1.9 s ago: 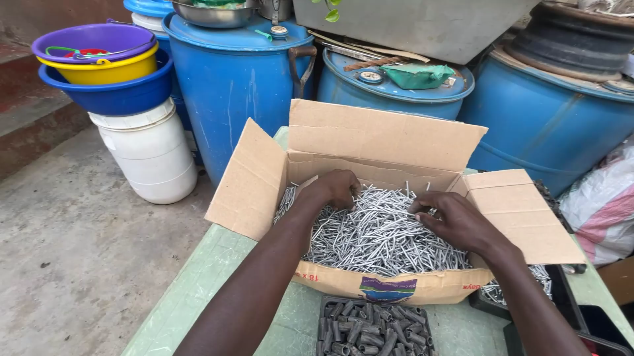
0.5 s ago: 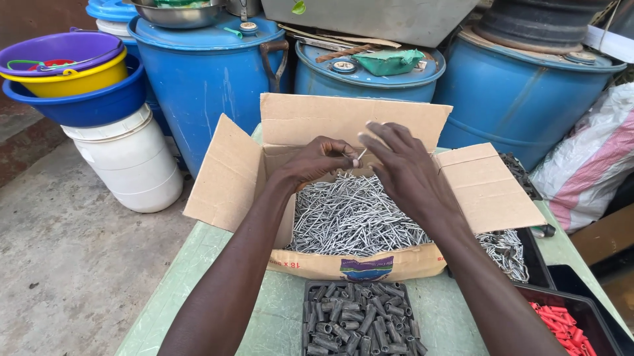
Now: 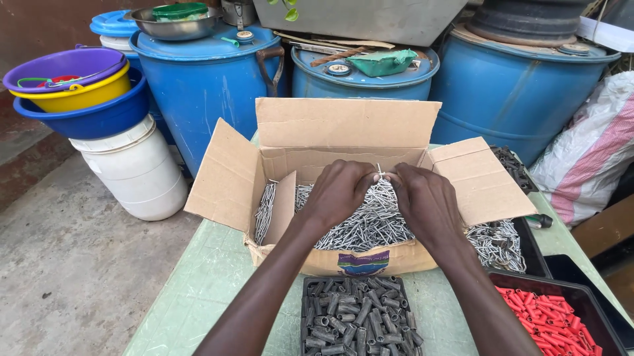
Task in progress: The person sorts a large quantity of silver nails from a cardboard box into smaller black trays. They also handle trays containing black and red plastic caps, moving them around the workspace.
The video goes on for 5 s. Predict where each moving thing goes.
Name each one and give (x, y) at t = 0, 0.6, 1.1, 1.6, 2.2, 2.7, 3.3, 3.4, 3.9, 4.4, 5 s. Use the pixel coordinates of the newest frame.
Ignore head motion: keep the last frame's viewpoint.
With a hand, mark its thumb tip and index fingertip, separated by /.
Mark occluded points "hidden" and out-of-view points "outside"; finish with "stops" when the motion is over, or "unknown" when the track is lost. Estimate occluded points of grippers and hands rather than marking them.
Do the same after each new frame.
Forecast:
short silver wire nail: (381, 174) (399, 175) (405, 170) (419, 191) (424, 260) (446, 330) (404, 224) (406, 220) (411, 204) (413, 186) (423, 185)
left hand: (373, 174)/(373, 190) (382, 189)/(386, 185) (393, 179)/(394, 182) (395, 196)/(405, 207) (418, 263)/(430, 267) (418, 318)/(437, 339) (397, 220)/(407, 231) (403, 220)/(405, 233) (385, 203)/(388, 226) (382, 195)/(391, 204) (417, 192)/(412, 195)
right hand: (388, 176)/(392, 185) (401, 175)/(408, 192) (407, 181)/(401, 186) (425, 204)/(419, 214) (433, 273)/(442, 289) (463, 337)/outside (412, 224)/(428, 247) (411, 223)/(434, 244) (419, 206)/(411, 211) (433, 191)/(432, 211) (430, 197)/(441, 225)

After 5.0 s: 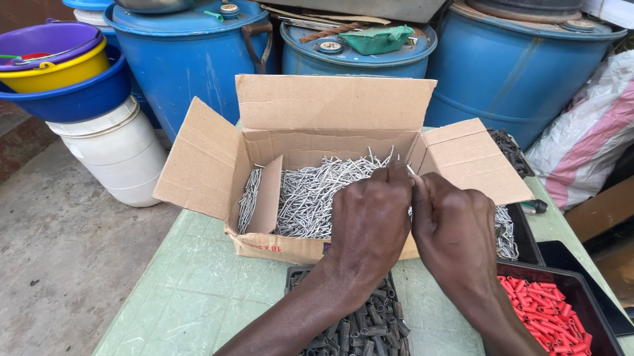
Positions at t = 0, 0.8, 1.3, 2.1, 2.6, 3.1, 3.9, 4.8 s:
short silver wire nail: (409, 169) (409, 164) (410, 171) (389, 177) (350, 163) (358, 146) (365, 151) (331, 117)
left hand: (402, 178)/(397, 180) (393, 174)/(401, 165) (394, 174)/(399, 186) (373, 171)/(389, 194) (343, 163)/(347, 176) (350, 145)/(359, 158) (357, 150)/(364, 166) (324, 122)/(341, 132)
right hand: (415, 183)/(427, 213) (417, 172)/(399, 175) (417, 179)/(393, 179) (408, 186)/(382, 187) (354, 169)/(346, 176) (365, 145)/(357, 155) (373, 149)/(368, 163) (398, 127)/(384, 137)

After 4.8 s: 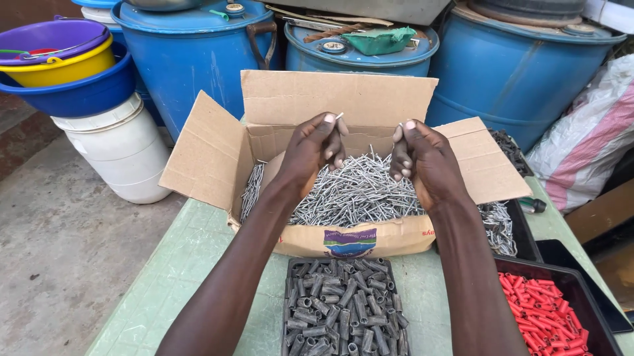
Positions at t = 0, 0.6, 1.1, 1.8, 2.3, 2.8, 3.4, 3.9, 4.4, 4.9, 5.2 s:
short silver wire nail: (339, 117) (367, 130) (369, 130) hidden hidden hidden hidden hidden hidden hidden hidden
long bent silver wire nail: hidden hidden hidden hidden hidden hidden (399, 140) (381, 133) (378, 124) (381, 134) (363, 160)
left hand: (332, 122)/(348, 132) (362, 135)/(373, 142) (365, 142)/(373, 144) (347, 187)/(357, 183) (338, 172)/(343, 184) (354, 175)/(357, 161) (371, 142)/(389, 137) (369, 133)/(367, 149) (366, 123)/(369, 135) (349, 103)/(372, 102) (355, 117)/(404, 132)
right hand: (404, 128)/(391, 138) (371, 137)/(362, 133) (366, 137)/(360, 127) (422, 151)/(414, 140) (434, 154)/(426, 135) (402, 192)/(395, 190) (411, 146)/(395, 141) (390, 135)/(382, 144) (389, 124)/(382, 143) (399, 135)/(390, 151) (373, 162)/(370, 170)

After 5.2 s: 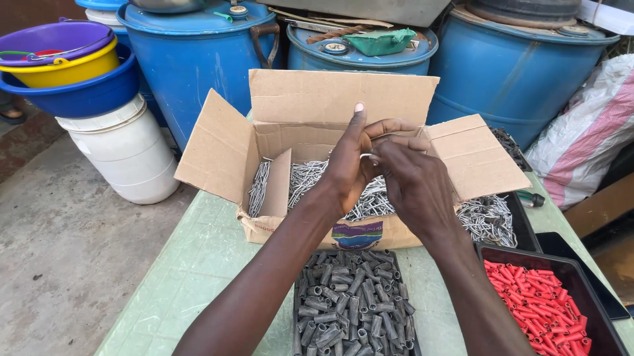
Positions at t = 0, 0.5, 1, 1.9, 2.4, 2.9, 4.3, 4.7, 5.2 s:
long bent silver wire nail: (368, 155) (382, 142) (397, 128) (373, 155) (374, 193) (396, 177) (411, 174) (404, 226) (404, 214)
left hand: (359, 113)/(407, 128) (364, 115)/(410, 147) (401, 157)/(396, 113) (361, 165)/(366, 168) (357, 182)/(377, 194) (378, 179)/(369, 187) (402, 184)/(404, 178) (384, 227)/(388, 234) (388, 214)/(391, 221)
right hand: (378, 156)/(375, 164) (370, 176)/(366, 185) (403, 134)/(396, 141) (378, 159)/(367, 172) (381, 198)/(376, 213) (412, 182)/(410, 194) (417, 186)/(406, 186) (430, 236)/(400, 233) (435, 223)/(416, 220)

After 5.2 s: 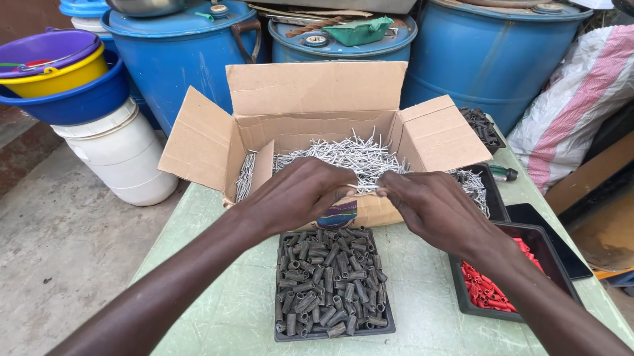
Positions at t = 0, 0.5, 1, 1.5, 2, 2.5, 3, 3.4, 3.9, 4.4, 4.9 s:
long bent silver wire nail: (366, 187) (362, 138) (362, 138) (371, 173) (362, 178) (351, 135) (360, 175) (360, 129) hidden hidden hidden
left hand: (349, 187)/(354, 194) (351, 144)/(344, 164) (348, 146)/(360, 138) (353, 176)/(365, 177) (340, 168)/(345, 188) (334, 141)/(351, 141) (340, 173)/(346, 185) (351, 134)/(363, 141) (349, 146)/(357, 147) (269, 227)/(280, 216) (244, 238)/(248, 209)
right hand: (394, 194)/(378, 192) (368, 141)/(379, 161) (367, 146)/(357, 149) (382, 176)/(357, 179) (374, 180)/(343, 174) (355, 133)/(346, 148) (374, 172)/(351, 178) (365, 128)/(358, 139) (385, 160)/(371, 159) (409, 249)/(403, 226) (414, 218)/(425, 192)

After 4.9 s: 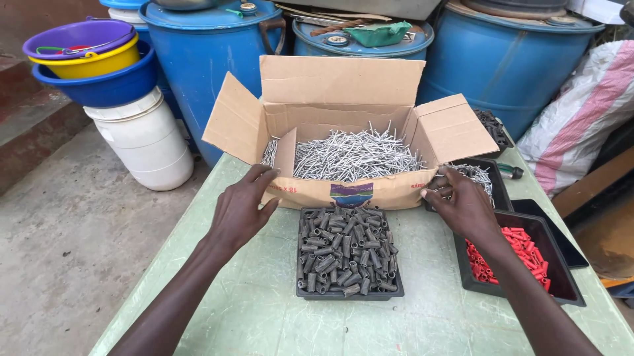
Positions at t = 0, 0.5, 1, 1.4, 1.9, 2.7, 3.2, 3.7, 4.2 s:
open cardboard box of nails: (342, 152) (337, 146) (332, 146) (322, 145) stops
black tray of dark grey caps: (347, 250) (347, 250) (347, 250) (347, 250) (347, 250) (347, 250) (344, 253) (354, 259) (367, 269)
left hand: (272, 201)/(277, 176) (266, 183)/(263, 166) (259, 182)/(251, 167) (251, 181)/(255, 159) (402, 150)/(409, 133) (382, 175)/(395, 154) (293, 253)/(301, 247) (309, 260)/(310, 253) (320, 266)/(322, 263)
right hand: (425, 194)/(435, 173) (415, 186)/(421, 167) (413, 187)/(405, 174) (477, 162)/(471, 157) (411, 170)/(397, 147) (405, 236)/(388, 232) (396, 249)/(386, 240) (410, 267)/(400, 246) (416, 282)/(408, 260)

